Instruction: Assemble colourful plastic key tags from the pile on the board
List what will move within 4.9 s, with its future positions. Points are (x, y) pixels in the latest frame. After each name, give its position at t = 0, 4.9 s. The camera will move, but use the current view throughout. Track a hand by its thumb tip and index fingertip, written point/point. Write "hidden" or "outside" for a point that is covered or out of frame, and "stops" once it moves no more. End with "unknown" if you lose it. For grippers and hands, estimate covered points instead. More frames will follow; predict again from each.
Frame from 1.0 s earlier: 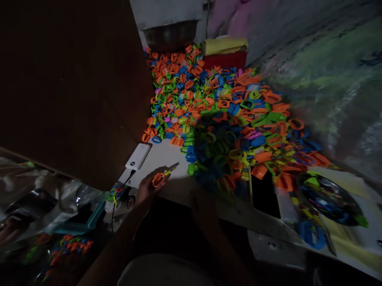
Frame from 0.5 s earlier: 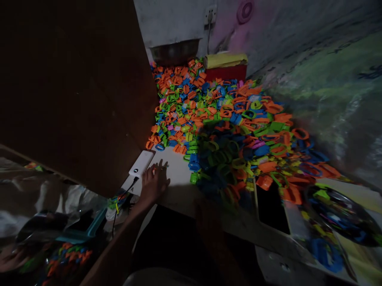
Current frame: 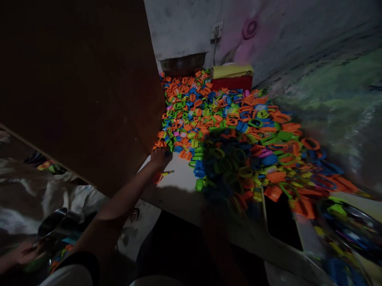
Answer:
left hand: (171, 156)/(168, 150) (129, 217)/(126, 196)

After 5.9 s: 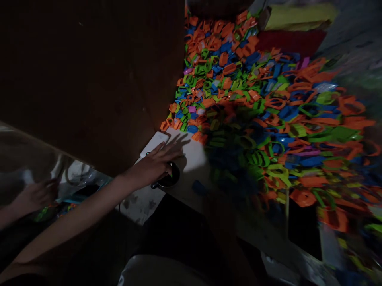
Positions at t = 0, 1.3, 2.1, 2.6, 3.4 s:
green plastic tag piece: hidden (170, 173) (80, 181) hidden hidden
left hand: (171, 172)/(171, 175) (162, 167)/(165, 169) (73, 189)/(76, 187) (87, 169)/(84, 171) (167, 175)/(165, 167)

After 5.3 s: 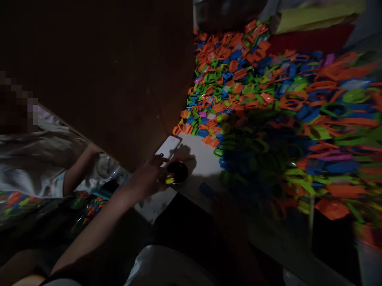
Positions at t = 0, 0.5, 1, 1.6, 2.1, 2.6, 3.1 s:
right hand: (215, 199)/(212, 196) (211, 197)/(214, 189) (213, 198)/(215, 189) (212, 197)/(215, 189) (211, 198)/(215, 189) (214, 200)/(213, 197) (213, 200)/(212, 197)

